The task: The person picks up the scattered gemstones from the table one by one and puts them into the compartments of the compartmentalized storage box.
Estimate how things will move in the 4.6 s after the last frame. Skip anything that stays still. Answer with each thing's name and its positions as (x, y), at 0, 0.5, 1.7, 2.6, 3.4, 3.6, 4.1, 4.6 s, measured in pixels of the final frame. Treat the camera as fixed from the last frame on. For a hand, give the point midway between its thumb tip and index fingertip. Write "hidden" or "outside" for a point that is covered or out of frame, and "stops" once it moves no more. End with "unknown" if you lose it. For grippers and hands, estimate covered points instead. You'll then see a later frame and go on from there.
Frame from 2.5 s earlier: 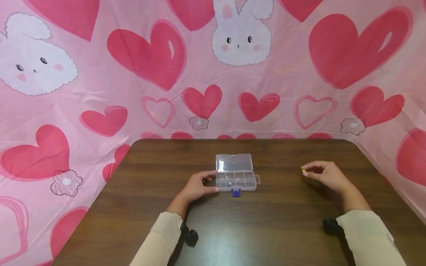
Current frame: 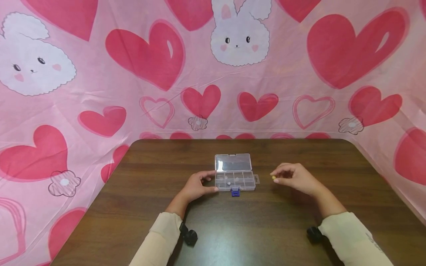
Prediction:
small yellow gemstone: (274, 177) (266, 176) (254, 174) (247, 179) stops
right hand: (274, 179) (266, 178) (254, 175) (253, 176) (258, 176) (259, 176) (265, 177) (272, 177)

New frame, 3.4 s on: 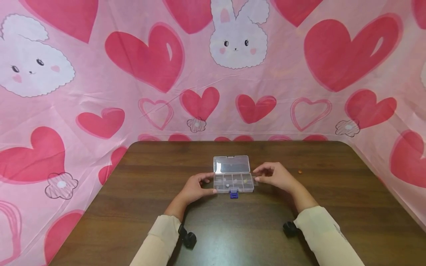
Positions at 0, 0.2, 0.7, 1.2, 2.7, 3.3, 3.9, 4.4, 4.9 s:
right hand: (257, 177) (258, 178) (264, 178) (271, 178) (290, 177) (298, 175) (302, 174) stops

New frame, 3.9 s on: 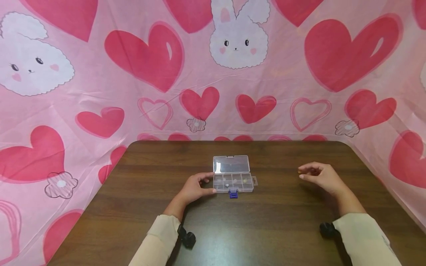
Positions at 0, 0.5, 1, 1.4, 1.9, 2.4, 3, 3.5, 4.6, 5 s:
small orange gemstone: (300, 172) (300, 172) (300, 172) (299, 171) (300, 172) (299, 172) (297, 172) (289, 173) (272, 175) (267, 176)
right hand: (302, 174) (304, 175) (303, 174) (302, 173) (301, 175) (301, 174) (300, 173) (291, 175) (273, 176) (269, 178)

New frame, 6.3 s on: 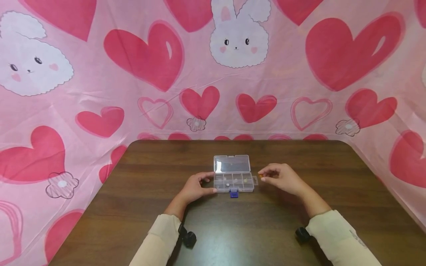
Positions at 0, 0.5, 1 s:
small orange gemstone: (261, 176) (254, 177) (252, 182)
right hand: (261, 178) (256, 180) (252, 185)

